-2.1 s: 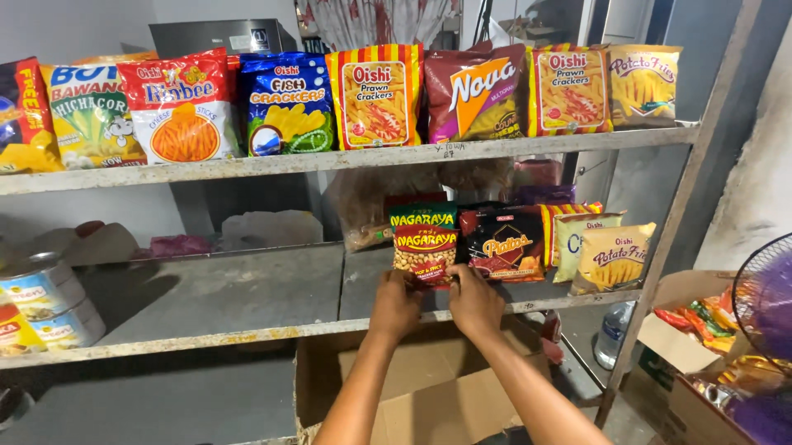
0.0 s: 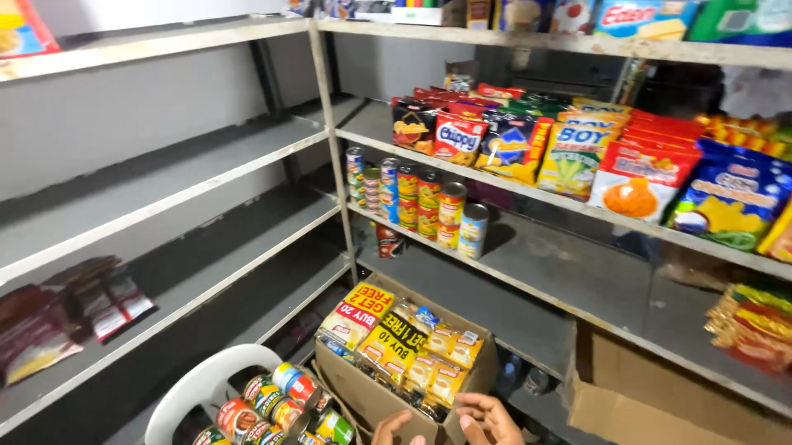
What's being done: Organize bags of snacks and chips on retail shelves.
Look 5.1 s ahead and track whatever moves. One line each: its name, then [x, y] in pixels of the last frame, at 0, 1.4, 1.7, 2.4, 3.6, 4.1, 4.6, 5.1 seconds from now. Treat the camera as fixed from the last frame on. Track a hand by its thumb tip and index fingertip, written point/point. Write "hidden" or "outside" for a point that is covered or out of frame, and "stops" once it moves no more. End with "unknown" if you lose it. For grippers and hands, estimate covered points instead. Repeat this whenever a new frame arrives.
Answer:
red Nagaraya cracker nuts bag: [118, 309] [118, 309] [118, 309] [153, 330] [168, 358] [263, 367] [422, 393] [533, 399]
right hand: [465, 418]/[467, 400] [320, 415]/[311, 401] [274, 403]/[265, 391] [193, 322]/[188, 316] [197, 334]/[195, 330] [294, 386]/[285, 374] [430, 404]/[408, 384] [515, 379]/[500, 373]

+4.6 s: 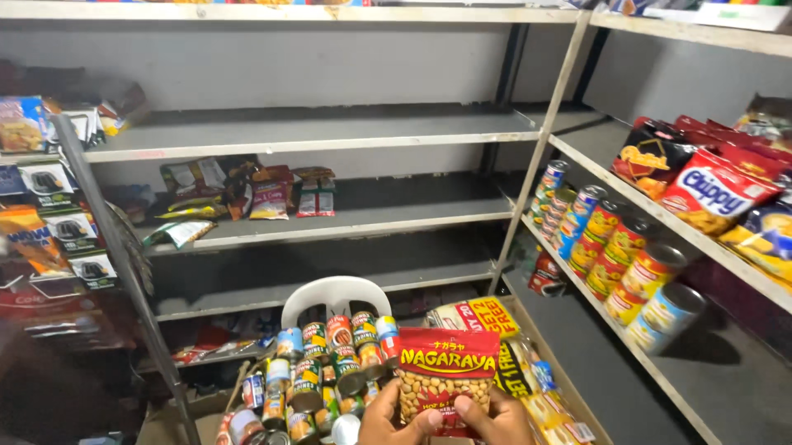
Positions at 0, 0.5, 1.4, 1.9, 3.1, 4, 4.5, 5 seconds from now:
red Nagaraya cracker nuts bag: [448, 378] outside outside outside outside outside outside outside
left hand: [435, 414]/[429, 378] outside outside outside outside outside outside outside
right hand: [463, 408]/[456, 379] outside/[559, 442] outside outside outside outside outside outside

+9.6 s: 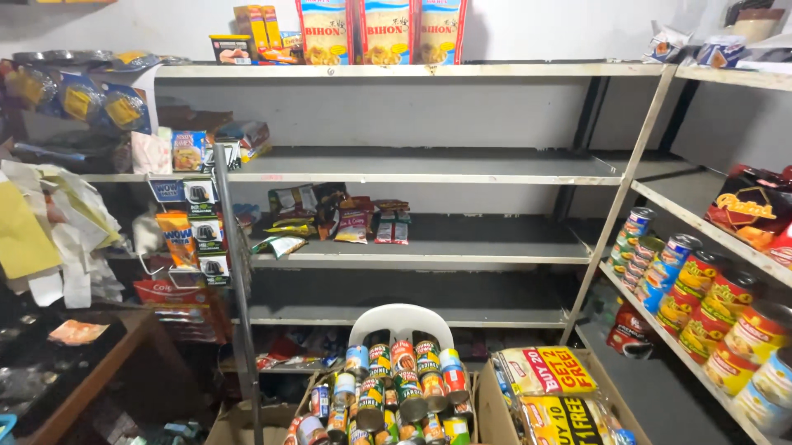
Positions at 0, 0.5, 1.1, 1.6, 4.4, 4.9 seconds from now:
red Nagaraya cracker nuts bag: [392, 231] [392, 231] [392, 231] [398, 238] outside outside

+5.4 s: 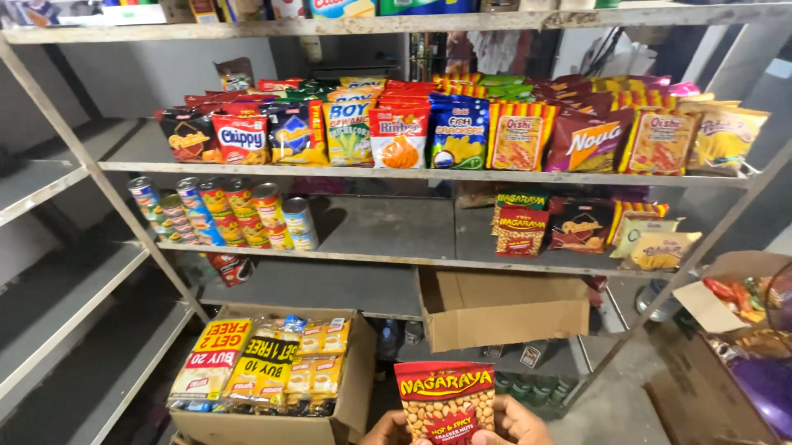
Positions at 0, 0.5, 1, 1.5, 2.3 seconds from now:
red Nagaraya cracker nuts bag: [445, 403] [529, 342] [544, 263] [537, 241] [537, 241]
left hand: [424, 437]/[421, 411] [508, 357]/[502, 339] [527, 276]/[514, 262] [526, 251]/[517, 243] [524, 249]/[517, 246]
right hand: [479, 432]/[477, 403] [560, 366]/[554, 344] [564, 280]/[561, 274] [555, 255]/[559, 251] [551, 257]/[558, 253]

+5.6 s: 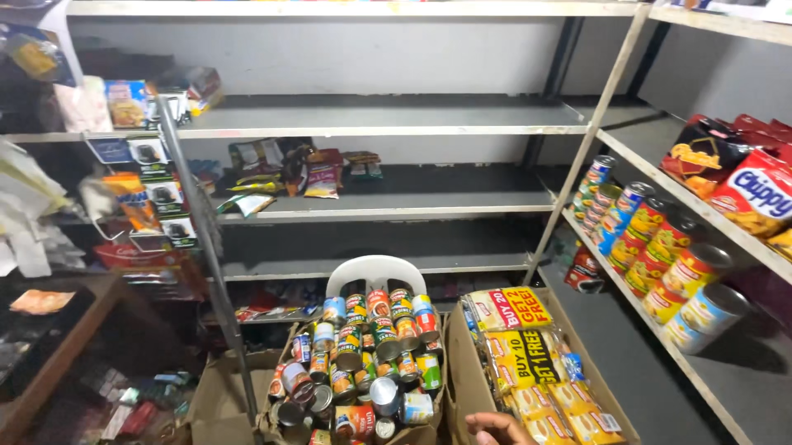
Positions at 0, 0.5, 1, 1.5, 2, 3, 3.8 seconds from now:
red Nagaraya cracker nuts bag: [361, 157] [361, 157] [361, 157] [361, 157] [361, 157] [369, 185] [411, 267]
right hand: [481, 431]/[478, 416] [415, 361]/[415, 344] [382, 299]/[385, 283] [372, 211]/[375, 198] [380, 183]/[385, 166] [402, 185]/[405, 184] [428, 307]/[431, 286]

